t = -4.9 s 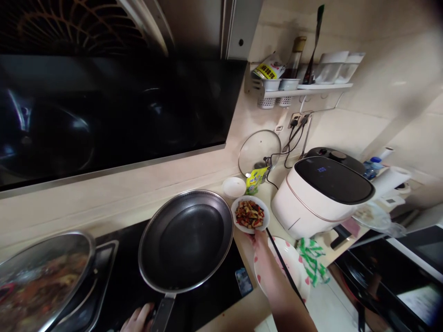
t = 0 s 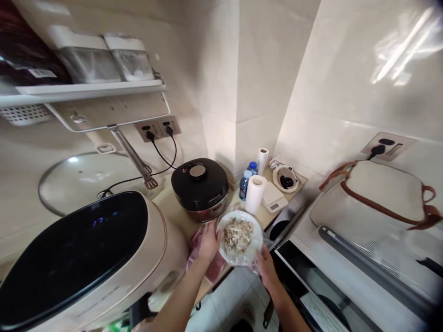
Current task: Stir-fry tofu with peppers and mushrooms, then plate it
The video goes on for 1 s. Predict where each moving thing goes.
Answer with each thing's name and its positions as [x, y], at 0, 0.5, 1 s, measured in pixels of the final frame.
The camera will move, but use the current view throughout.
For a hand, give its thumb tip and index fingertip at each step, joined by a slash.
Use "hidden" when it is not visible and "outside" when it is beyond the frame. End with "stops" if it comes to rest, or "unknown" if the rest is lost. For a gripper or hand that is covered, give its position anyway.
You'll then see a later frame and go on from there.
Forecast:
white plate of shredded mushrooms: [239, 237] [272, 293] outside
clear plastic bag: [239, 243] [261, 277] [233, 258]
left hand: [219, 229]/[218, 219] [243, 230]/[241, 237] [209, 230]/[214, 219]
right hand: [253, 249]/[254, 244] [291, 318]/[293, 302] outside

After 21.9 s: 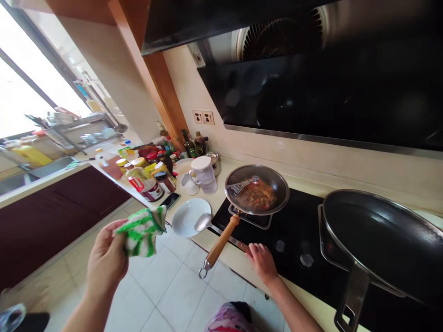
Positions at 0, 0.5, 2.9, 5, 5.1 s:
green and white striped cloth: [143, 231] [212, 297] [371, 329] stops
left hand: [131, 225]/[127, 222] [210, 279]/[210, 280] unknown
right hand: [248, 253]/[249, 250] [264, 275]/[260, 265] unknown

